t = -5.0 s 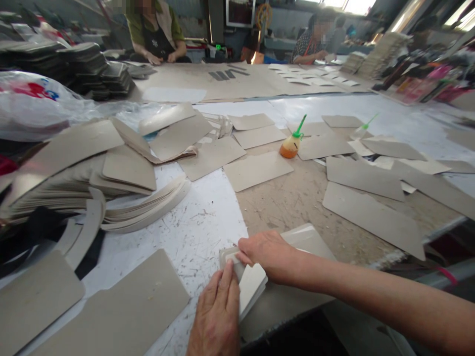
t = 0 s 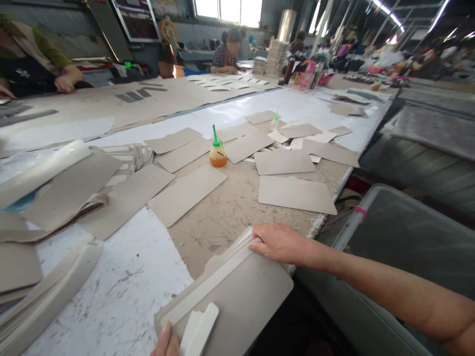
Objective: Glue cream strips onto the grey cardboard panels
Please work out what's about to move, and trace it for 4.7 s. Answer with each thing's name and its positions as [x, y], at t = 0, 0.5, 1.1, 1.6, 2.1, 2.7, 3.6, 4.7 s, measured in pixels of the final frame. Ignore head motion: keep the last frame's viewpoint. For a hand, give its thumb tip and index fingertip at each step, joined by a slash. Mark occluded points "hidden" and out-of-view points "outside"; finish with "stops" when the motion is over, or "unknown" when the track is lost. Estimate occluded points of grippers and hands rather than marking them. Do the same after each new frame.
bundle of cream strips: hidden hidden [202, 334] [194, 342] [194, 344] outside [174, 342] [230, 333]
cream strip: [210, 283] [210, 283] [221, 274] [218, 275] [215, 275] [213, 302] [217, 275] [219, 279]
grey cardboard panel: [230, 299] [230, 299] [230, 299] [230, 299] [236, 304] [234, 332] [232, 331] [241, 299]
right hand: [252, 244]/[256, 244] [252, 244]/[261, 240] [264, 247]/[269, 248] [261, 246]/[264, 244] [254, 246]/[257, 239] [254, 247]/[254, 250] [235, 241]/[238, 245] [251, 241]/[260, 248]

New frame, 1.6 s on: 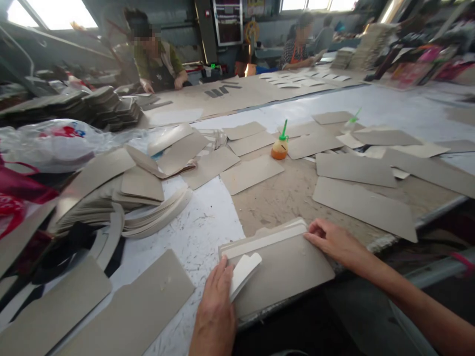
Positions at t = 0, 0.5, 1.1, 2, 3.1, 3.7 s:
bundle of cream strips: [243, 274] [241, 275] [206, 276] [233, 264] [269, 283] [265, 282]
grey cardboard panel: [278, 267] [280, 264] [285, 272] [277, 278] [283, 265] [283, 265]
left hand: [218, 298]/[233, 266] [223, 291]/[234, 268] [230, 273]/[221, 261] [241, 274]/[240, 270] [249, 291]/[254, 260] [238, 303]/[248, 264]
right hand: [307, 235]/[311, 235] [305, 228]/[307, 225] [315, 220]/[310, 226] [292, 216]/[290, 222] [301, 225]/[308, 235] [300, 227]/[305, 237]

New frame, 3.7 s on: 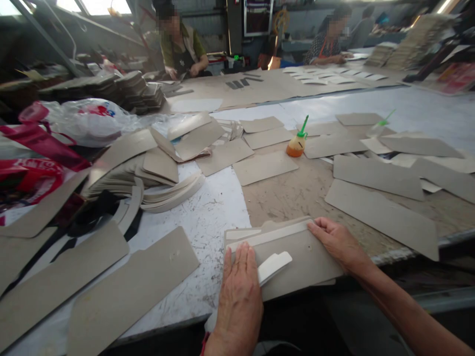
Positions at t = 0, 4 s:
bundle of cream strips: [267, 269] outside
grey cardboard panel: [286, 257] [274, 235]
left hand: [239, 283]/[252, 251] [249, 335]/[256, 348]
right hand: [309, 224]/[312, 235] [260, 256]/[263, 255]

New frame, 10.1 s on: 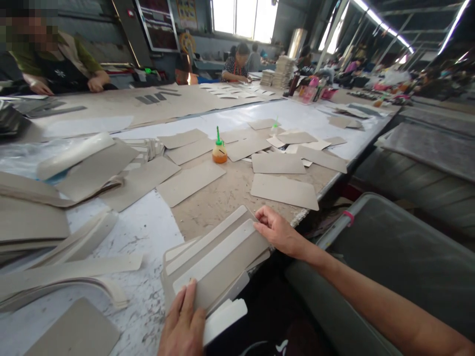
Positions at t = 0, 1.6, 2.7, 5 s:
cream strip: [208, 238] [208, 238] [192, 237] hidden
grey cardboard panel: [211, 245] [211, 245] [195, 245] hidden
cream strip: [215, 256] hidden [196, 259] hidden
grey cardboard panel: [223, 271] [224, 275] [204, 274] hidden

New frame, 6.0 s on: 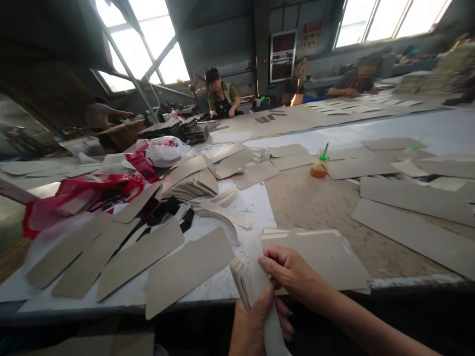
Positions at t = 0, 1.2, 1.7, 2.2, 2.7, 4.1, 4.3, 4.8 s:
bundle of cream strips: [252, 287] hidden hidden [284, 299] [281, 286] [285, 281] stops
cream strip: hidden hidden [296, 252] [299, 253] [286, 265] [294, 261] stops

